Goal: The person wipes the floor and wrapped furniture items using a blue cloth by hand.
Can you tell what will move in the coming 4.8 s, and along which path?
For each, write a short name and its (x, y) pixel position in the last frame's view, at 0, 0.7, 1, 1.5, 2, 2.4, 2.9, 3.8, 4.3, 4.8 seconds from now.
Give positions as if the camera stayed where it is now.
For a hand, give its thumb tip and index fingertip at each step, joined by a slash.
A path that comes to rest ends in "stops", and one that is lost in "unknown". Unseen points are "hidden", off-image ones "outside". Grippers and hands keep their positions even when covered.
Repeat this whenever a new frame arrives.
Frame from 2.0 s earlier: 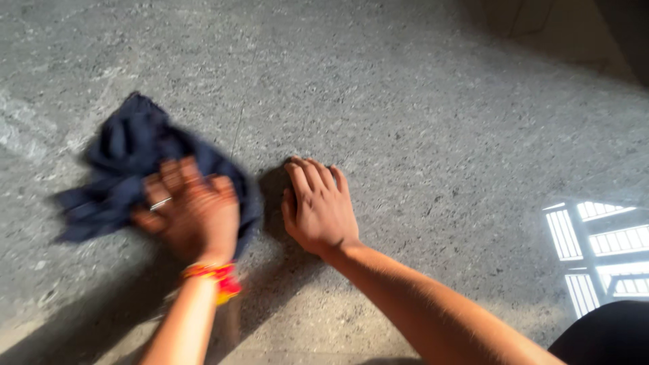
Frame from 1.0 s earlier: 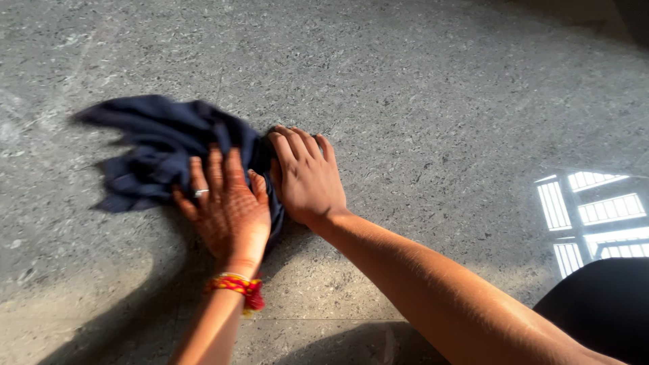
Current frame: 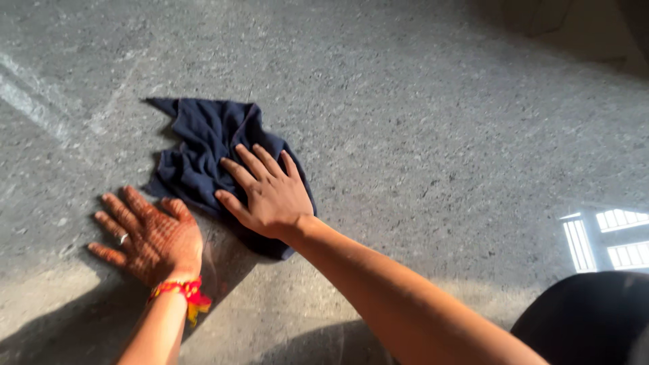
dark blue cloth: (231, 162) (290, 144) (238, 195) (279, 147) (198, 170) (151, 182) (264, 181) (276, 190) (228, 165) (231, 153)
left hand: (165, 201)/(123, 186) (168, 199)/(127, 182) (171, 197)/(126, 184) (164, 199)/(134, 186) (210, 188)/(179, 163) (173, 178)/(138, 170) (279, 222)/(288, 191) (273, 215)/(280, 186) (257, 199)/(233, 170) (221, 170)/(221, 139)
right hand: (221, 196)/(227, 157) (249, 194)/(264, 150) (256, 247)/(242, 212) (255, 195)/(256, 157) (330, 157)/(320, 138) (330, 166)/(323, 139) stops

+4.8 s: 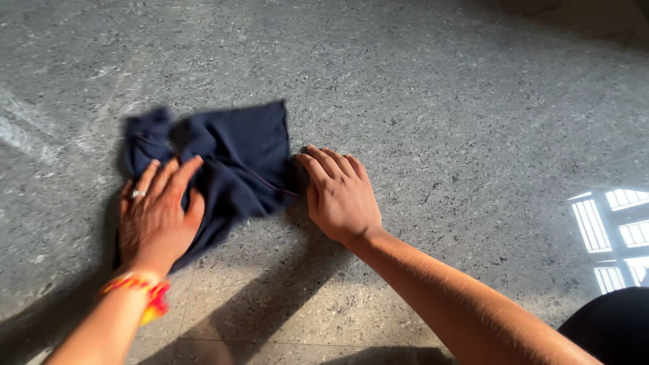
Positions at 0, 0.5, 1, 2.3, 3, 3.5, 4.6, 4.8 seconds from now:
dark blue cloth: (208, 172) (251, 193) (221, 176) (252, 182) (246, 179) (258, 182) (229, 147) (257, 179)
left hand: (198, 192)/(196, 158) (274, 243)/(263, 209) (233, 201)/(216, 180) (247, 205)/(245, 183) (265, 227)/(259, 192) (255, 207)/(261, 180) (240, 168)/(220, 146) (276, 223)/(260, 191)

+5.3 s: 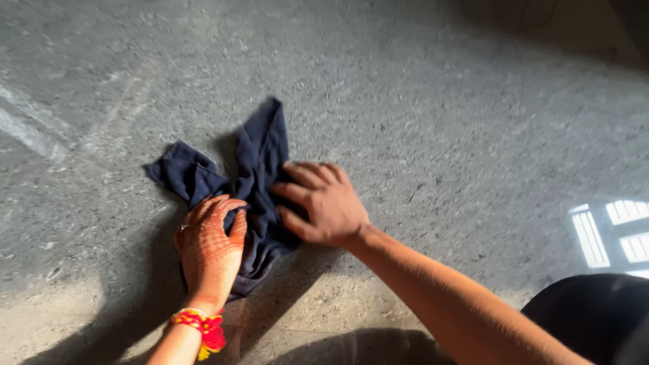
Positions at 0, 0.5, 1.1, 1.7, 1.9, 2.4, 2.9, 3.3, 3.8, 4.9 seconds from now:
dark blue cloth: (245, 198) (253, 217) (246, 180) (232, 186) (233, 186) (268, 221) (237, 205) (224, 145) (284, 120) (375, 110)
left hand: (243, 214)/(239, 204) (234, 196)/(229, 187) (202, 157)/(175, 138) (242, 155)/(201, 149) (248, 150)/(200, 149) (261, 219)/(249, 182) (85, 193)/(41, 181) (86, 190)/(46, 169) (90, 162)/(55, 138) (214, 140)/(184, 119)
right hand: (282, 213)/(273, 181) (295, 205)/(300, 196) (312, 79)/(320, 78) (321, 156)/(344, 129) (324, 155)/(346, 136) (304, 167)/(316, 128) (211, 228)/(182, 220) (178, 130)/(189, 100) (242, 124)/(243, 105) (348, 91)/(361, 70)

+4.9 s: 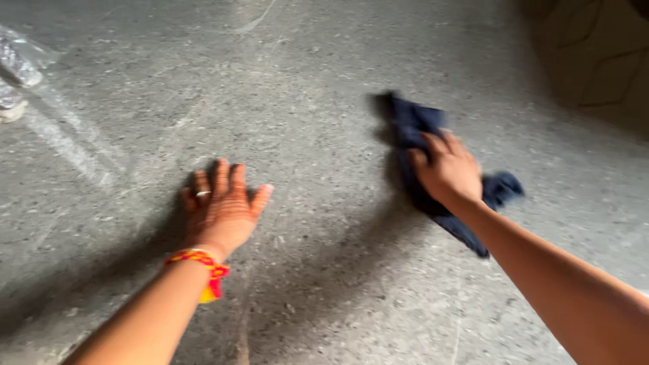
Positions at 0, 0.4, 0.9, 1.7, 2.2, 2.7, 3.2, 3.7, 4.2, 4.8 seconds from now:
dark blue cloth: (441, 172) (374, 195) (271, 247) (181, 319) (278, 298) (313, 306) (222, 267) (321, 294) (276, 283) (256, 263)
left hand: (269, 190)/(240, 164) (327, 190)/(305, 164) (280, 243)/(282, 209) (227, 273)/(160, 263) (307, 270)/(282, 230) (350, 328)/(347, 266) (258, 238)/(226, 224) (358, 314)/(361, 260) (317, 275)/(278, 232) (284, 243)/(243, 220)
right hand: (414, 150)/(428, 129) (341, 188)/(361, 165) (349, 222)/(338, 185) (390, 246)/(419, 213) stops

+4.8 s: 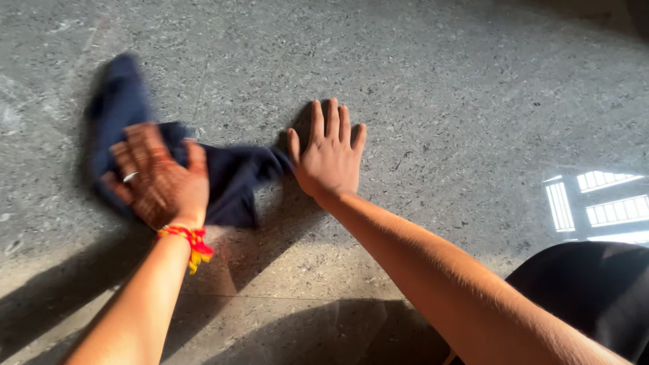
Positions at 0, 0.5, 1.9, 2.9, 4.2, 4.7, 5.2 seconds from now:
dark blue cloth: (167, 162) (211, 151) (182, 103) (189, 53) (203, 178) (159, 141) (184, 157)
left hand: (192, 140)/(145, 122) (244, 156)/(231, 115) (173, 81)/(158, 65) (214, 98)/(195, 60) (216, 177)/(192, 143) (184, 130)/(144, 98) (222, 161)/(190, 129)
right hand: (293, 131)/(321, 99) (292, 132)/(322, 99) (221, 115)/(212, 72) (242, 98)/(215, 64) (297, 168)/(286, 152) (296, 157)/(303, 115) (300, 160)/(306, 117)

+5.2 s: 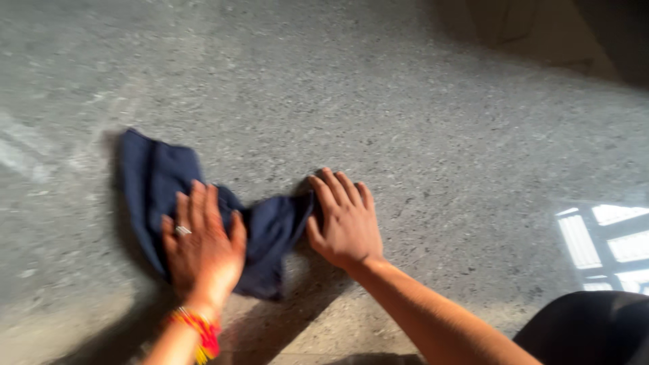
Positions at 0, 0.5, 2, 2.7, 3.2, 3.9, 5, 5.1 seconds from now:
dark blue cloth: (203, 215) (218, 204) (253, 198) (237, 195) (269, 224) (283, 194) (211, 261) (216, 251)
left hand: (238, 218)/(209, 188) (243, 198)/(223, 168) (242, 223)/(272, 185) (278, 198)/(259, 166) (236, 219)/(239, 188) (145, 231)/(120, 202) (135, 244)/(112, 198) (142, 241)/(109, 195)
right hand: (312, 215)/(317, 174) (312, 213)/(320, 175) (313, 218)/(320, 175) (309, 219)/(319, 174) (312, 205)/(318, 180) (285, 197)/(282, 165) (205, 287)/(185, 254) (218, 269)/(200, 239)

